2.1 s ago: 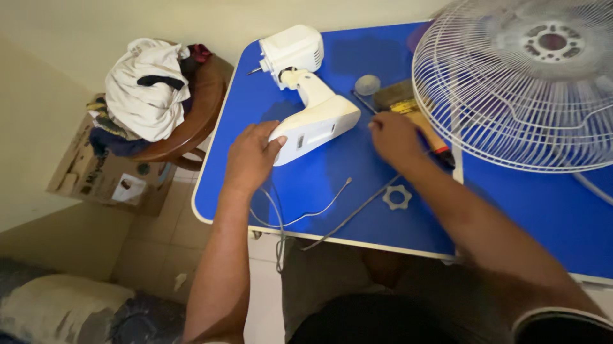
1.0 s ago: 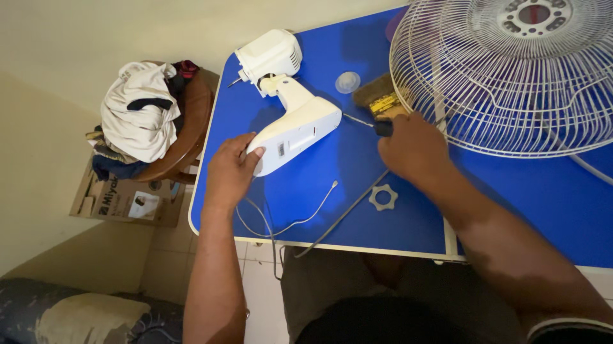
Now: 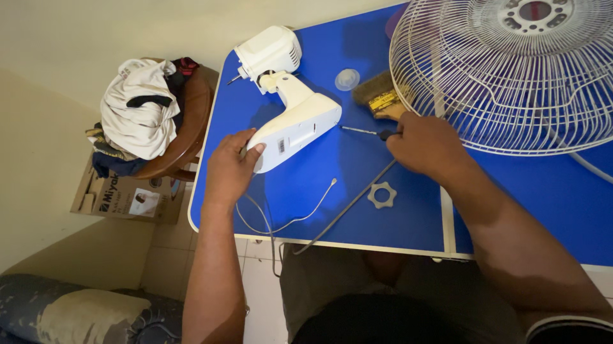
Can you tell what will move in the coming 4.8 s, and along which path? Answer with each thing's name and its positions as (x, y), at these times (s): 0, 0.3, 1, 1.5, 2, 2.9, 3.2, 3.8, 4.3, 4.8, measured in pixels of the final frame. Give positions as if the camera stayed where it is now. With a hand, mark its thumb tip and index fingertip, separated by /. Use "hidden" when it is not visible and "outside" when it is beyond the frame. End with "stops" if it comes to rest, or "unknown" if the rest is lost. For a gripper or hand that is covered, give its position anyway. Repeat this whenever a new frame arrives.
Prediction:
black-handled screwdriver: (378, 134) (378, 134) (378, 133) (377, 135) (376, 137) (379, 140) stops
right hand: (395, 142)/(403, 136) (393, 141)/(402, 135) (394, 141)/(402, 137) (395, 143)/(402, 137) (388, 149)/(402, 140) (389, 152)/(401, 149) (387, 153)/(400, 150) (385, 160)/(394, 156) (383, 159)/(394, 149) (384, 158)/(394, 150)

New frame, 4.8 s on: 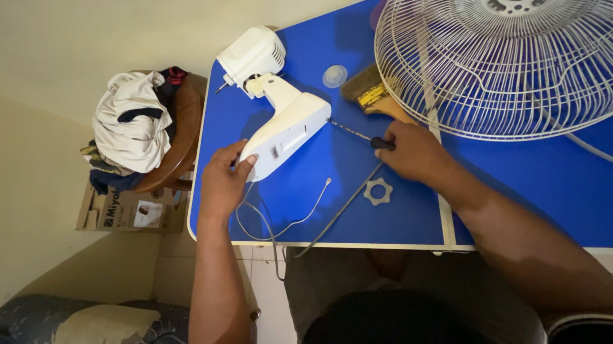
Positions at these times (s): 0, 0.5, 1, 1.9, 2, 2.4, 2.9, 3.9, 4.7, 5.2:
left hand: (254, 158)/(245, 141) (253, 158)/(244, 141) (254, 158)/(244, 141) (254, 159)/(244, 141) (253, 160)/(244, 143) (253, 160)/(244, 142) (253, 160)/(244, 142) (259, 151)/(241, 131) (265, 139)/(251, 131) (266, 138)/(251, 131)
right hand: (378, 153)/(388, 144) (375, 153)/(387, 146) (374, 157)/(384, 146) (372, 152)/(384, 138) (376, 155)/(386, 141) (372, 150)/(385, 148) (372, 152)/(386, 143) (374, 160)/(376, 142) (376, 155)/(373, 144) (374, 155)/(373, 146)

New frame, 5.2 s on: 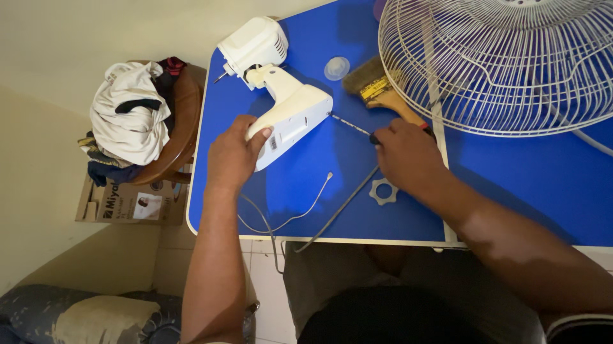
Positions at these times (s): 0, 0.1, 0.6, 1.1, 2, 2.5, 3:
right hand: (378, 149)/(377, 139) (375, 148)/(384, 140) (375, 153)/(383, 139) (378, 154)/(383, 141) (379, 150)/(389, 140) (381, 158)/(382, 142) (372, 159)/(384, 143)

